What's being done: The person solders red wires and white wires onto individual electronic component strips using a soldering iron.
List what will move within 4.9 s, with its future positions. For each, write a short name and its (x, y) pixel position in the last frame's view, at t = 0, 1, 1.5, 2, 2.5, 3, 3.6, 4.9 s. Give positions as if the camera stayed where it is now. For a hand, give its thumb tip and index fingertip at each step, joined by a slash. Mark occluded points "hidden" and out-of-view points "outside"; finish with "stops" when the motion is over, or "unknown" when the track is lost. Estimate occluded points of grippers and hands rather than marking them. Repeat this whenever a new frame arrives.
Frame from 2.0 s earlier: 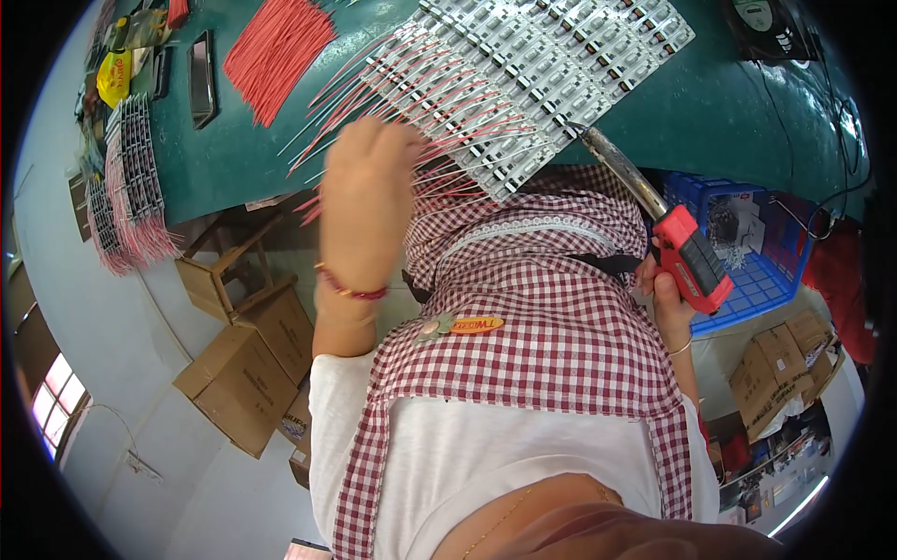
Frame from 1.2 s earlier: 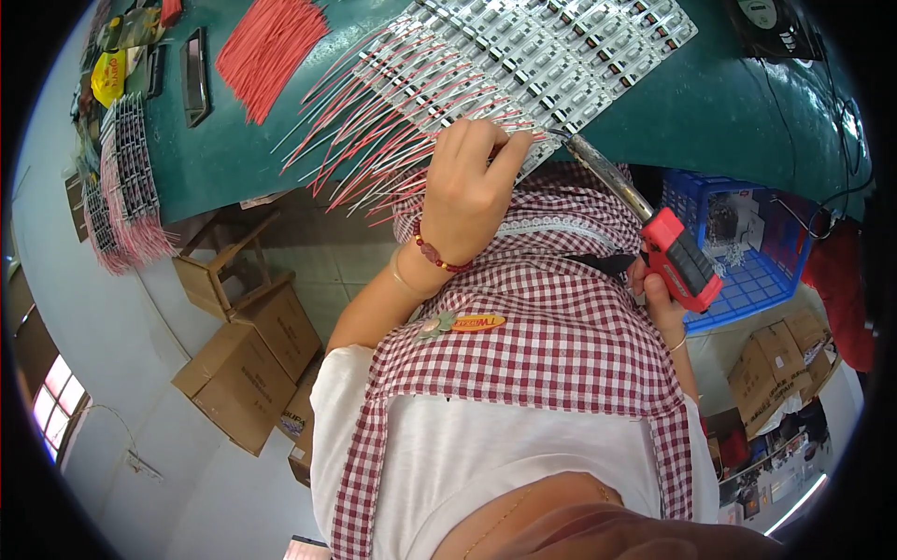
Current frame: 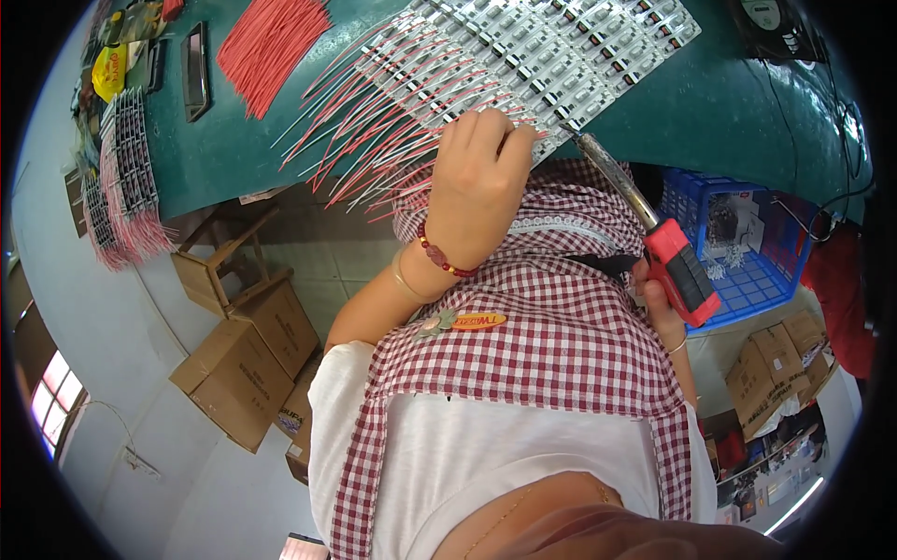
red and black soldering gun: (667, 245) (666, 254) (653, 250) (656, 248) (669, 248) (715, 212) (776, 98) (841, 114)
a few red wires: (460, 148) (464, 156) (464, 158) (462, 156) (462, 155) (293, 188) hidden hidden
left hand: (526, 148)/(526, 140) (526, 153)/(538, 145) (524, 155)/(536, 145) (523, 152)/(534, 144) (525, 151)/(535, 144) (344, 145)/(342, 126) (518, 51)/(502, 54) (628, 248)/(623, 240)
right hand: (638, 280)/(638, 276) (634, 282)/(635, 275) (631, 276)/(633, 271) (635, 268)/(633, 268) (640, 282)/(636, 272) (697, 262)/(682, 204) (792, 172)/(738, 106) (808, 98)/(798, 110)

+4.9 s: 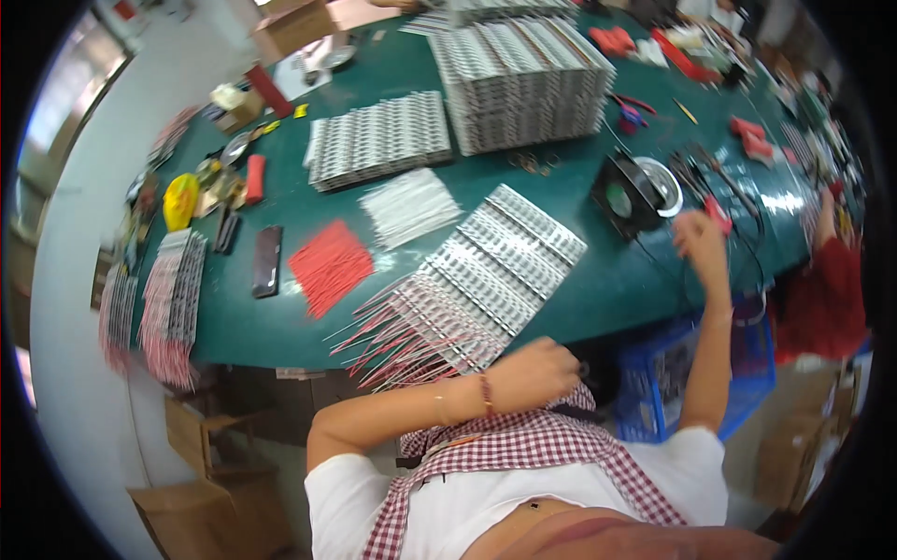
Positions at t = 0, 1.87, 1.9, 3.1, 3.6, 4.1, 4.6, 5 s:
red and black soldering gun: (715, 213) (719, 221) (719, 221) (719, 221) (719, 221) (719, 221) (729, 217) (753, 221)
white panel of component strips with attached wires: (488, 280) (488, 280) (488, 280) (488, 279) (486, 302) stops
small bunch of white wires: hidden hidden hidden hidden hidden (425, 196) (404, 189) (417, 189)
left hand: (563, 393)/(560, 390) (556, 431)/(563, 424) (554, 431)/(561, 425) (503, 370)/(506, 330) (452, 335)/(451, 300) (445, 204)/(440, 202) (408, 190)/(418, 188) (416, 195)/(427, 187)
right hand: (675, 231)/(675, 245) (497, 426)/(492, 417) (494, 426)/(491, 417) (551, 275)/(550, 249) (530, 319)/(536, 286) (679, 276)/(680, 261) (718, 230)/(735, 243) (741, 237)/(737, 240)

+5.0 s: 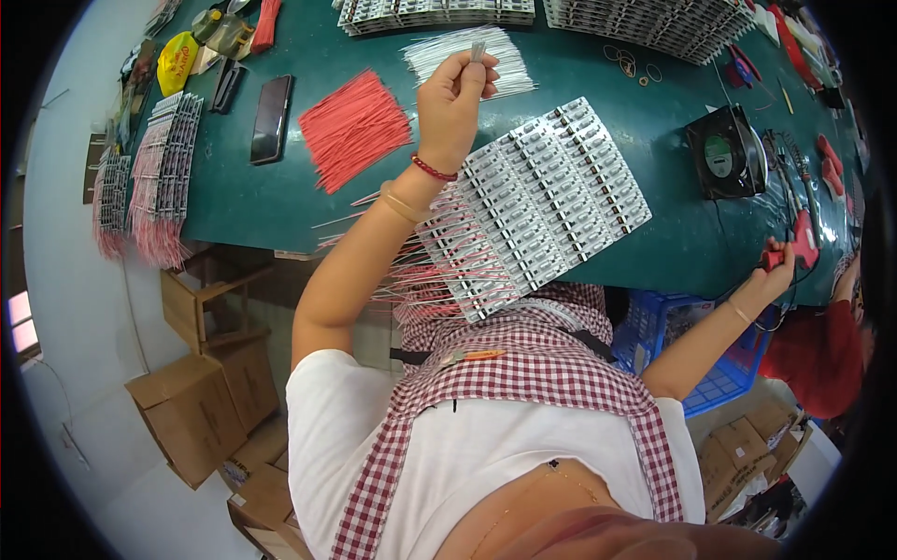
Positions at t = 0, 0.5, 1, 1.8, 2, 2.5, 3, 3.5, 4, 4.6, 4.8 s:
red and black soldering gun: (803, 235) (787, 262) (595, 184) (590, 189) (592, 190) (626, 204) (597, 206) (603, 211) (593, 213) (604, 212) (603, 211)
small bunch of white wires: (476, 55) (422, 154) (426, 163) (427, 164) (427, 164) (307, 165) (433, 171) stops
left hand: (475, 62)/(490, 55) (469, 153)/(477, 143) (466, 160)/(489, 144) (473, 164)/(485, 146) (473, 164)/(486, 146) (362, 163)/(370, 145) (482, 173)/(491, 156) stops
right hand: (787, 240)/(781, 240) (767, 296)/(755, 249) (581, 235)/(587, 235) (574, 244)/(585, 227) (577, 245)/(589, 228) (608, 250)/(611, 231) (583, 259)/(589, 253) (590, 260)/(593, 242) (578, 266)/(588, 246) stops

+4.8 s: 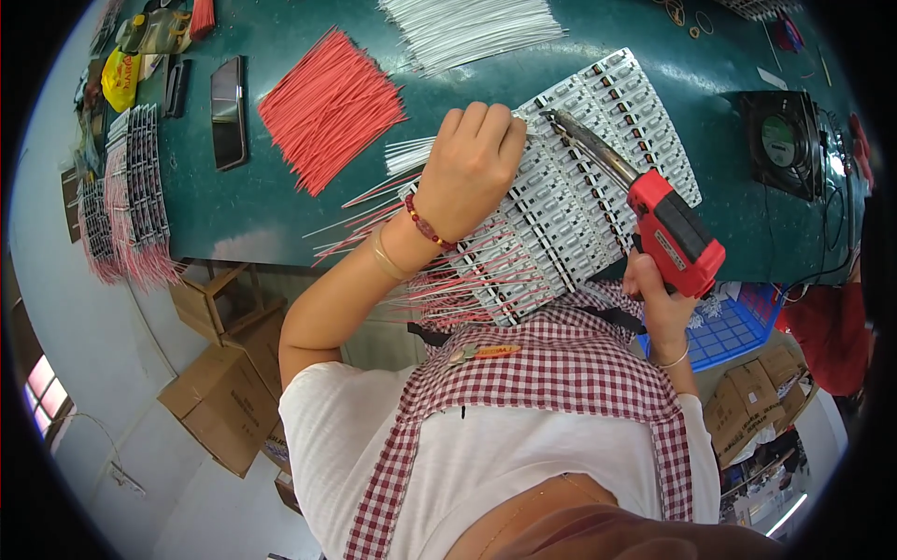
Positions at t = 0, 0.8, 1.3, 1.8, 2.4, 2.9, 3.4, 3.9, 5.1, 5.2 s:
red and black soldering gun: (656, 207) (658, 204) (831, 297) (644, 197) (696, 204) (849, 265) (840, 261) (712, 219) (644, 224) (638, 226)
small bunch of white wires: (442, 148) (443, 156) (439, 151) (444, 154) (447, 155) (437, 153) (437, 156) (439, 158) (457, 168) (455, 168)
left hand: (504, 146)/(518, 124) (506, 146)/(519, 124) (503, 147)/(516, 124) (504, 144)/(517, 124) (508, 146)/(519, 125) (492, 144)/(501, 126) (489, 150)/(501, 130) (503, 156)/(519, 136) (515, 160)/(528, 140) (515, 159)/(529, 138)
right hand: (627, 261)/(638, 238) (630, 256)/(639, 234) (804, 314)/(798, 261) (627, 248)/(631, 238) (675, 250)/(669, 229) (835, 267)/(832, 248) (822, 255)/(820, 239) (701, 264)/(690, 230) (622, 271)/(628, 261) (619, 270)/(626, 258)

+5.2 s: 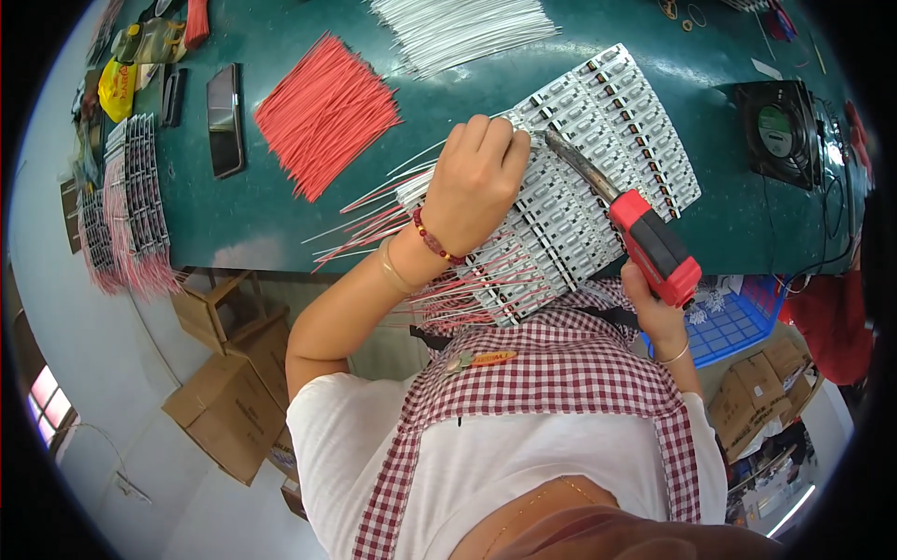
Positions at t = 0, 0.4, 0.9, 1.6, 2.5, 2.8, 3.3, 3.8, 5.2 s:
red and black soldering gun: (636, 221) (670, 223) (651, 234) (645, 236) (655, 247) (656, 248) (662, 256) (657, 258) (668, 256)
small bunch of white wires: (451, 168) (451, 169) (459, 173) (458, 175) (468, 180) (469, 181) (473, 187) stops
left hand: (511, 158)/(524, 136) (509, 158)/(522, 136) (516, 170)/(532, 145) (518, 169)/(533, 146) (524, 183)/(541, 157) (526, 181)/(543, 156) (527, 191)/(546, 166) stops
right hand: (618, 266)/(625, 254) (642, 273)/(643, 232) (633, 279)/(637, 249) (621, 284)/(627, 265) (633, 289)/(637, 260) (626, 290)/(632, 268) (640, 299)/(643, 262) (625, 297)/(627, 279) (643, 297)/(649, 263)

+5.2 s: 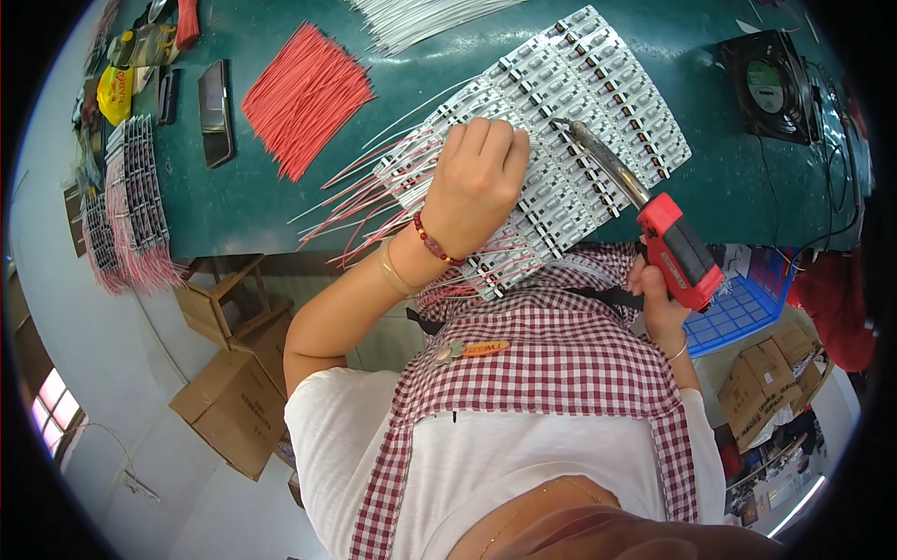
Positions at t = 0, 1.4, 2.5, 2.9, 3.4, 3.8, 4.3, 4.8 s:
red and black soldering gun: (663, 224) (655, 232) (646, 235) (653, 235) (654, 246) (661, 250) (663, 256) (656, 259)
small bunch of white wires: (454, 160) (457, 171) (460, 172) (460, 173) (465, 179) (466, 178) (471, 185) (474, 185)
left hand: (511, 158)/(523, 135) (514, 172)/(533, 145) (515, 174)/(533, 148) (515, 170)/(534, 147) (518, 183)/(542, 158) (520, 181)/(542, 158) (526, 190)/(548, 167) (526, 194)/(550, 169)
right hand: (639, 268)/(643, 233) (637, 273)/(637, 251) (624, 278)/(627, 260) (629, 280)/(631, 261) (633, 288)/(636, 264) (634, 291)/(636, 269) (635, 294)/(638, 275) (632, 295)/(634, 280)

